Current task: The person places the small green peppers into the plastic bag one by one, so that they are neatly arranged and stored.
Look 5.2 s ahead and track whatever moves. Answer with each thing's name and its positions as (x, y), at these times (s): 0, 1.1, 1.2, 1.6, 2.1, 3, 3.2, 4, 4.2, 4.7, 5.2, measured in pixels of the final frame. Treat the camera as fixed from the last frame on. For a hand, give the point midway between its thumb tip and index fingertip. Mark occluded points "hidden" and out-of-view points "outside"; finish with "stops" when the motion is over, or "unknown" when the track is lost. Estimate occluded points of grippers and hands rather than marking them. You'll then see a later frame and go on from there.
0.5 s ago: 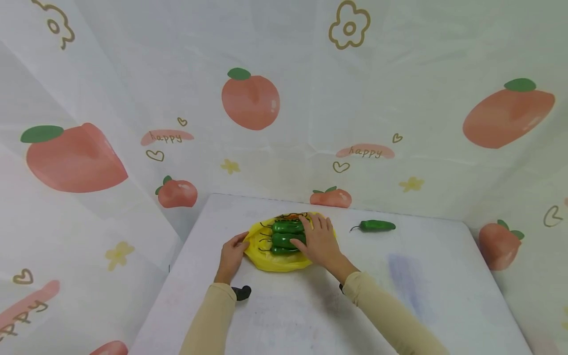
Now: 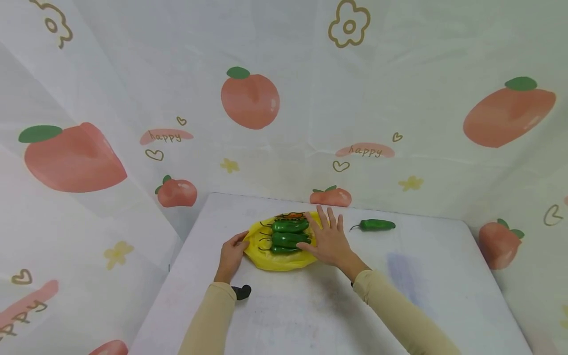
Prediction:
right hand: (301, 230) (336, 226) (340, 225) (352, 227) (361, 226) (368, 224) (369, 224) (368, 228) stops

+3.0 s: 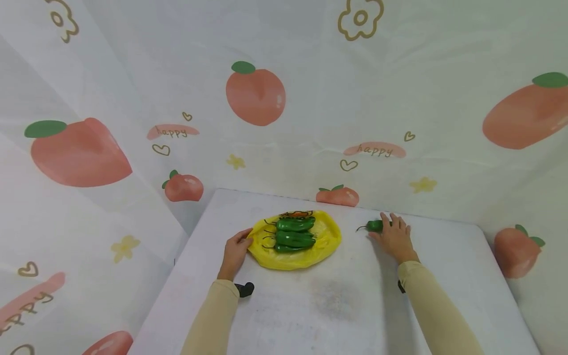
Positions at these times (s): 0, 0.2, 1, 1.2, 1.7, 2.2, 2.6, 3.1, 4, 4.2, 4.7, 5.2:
small green pepper: (382, 227) (382, 226) (380, 229) (380, 230) (381, 233) (379, 230) (375, 230) (371, 231) (361, 230) (357, 231) (348, 229) (337, 228)
right hand: (376, 225) (376, 225) (376, 230) (376, 232) (379, 236) (379, 232) (374, 232) (370, 232) (359, 232) (355, 232) (345, 231) (333, 231)

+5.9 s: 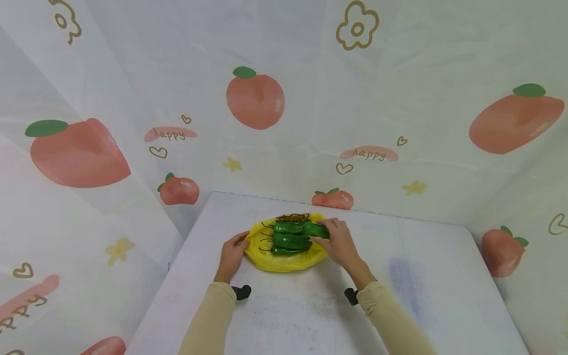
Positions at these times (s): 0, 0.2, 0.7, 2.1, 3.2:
small green pepper: (318, 230) (312, 230) (301, 229) (288, 229) (290, 229)
right hand: (313, 232) (308, 232) (297, 230) (281, 230) (288, 229)

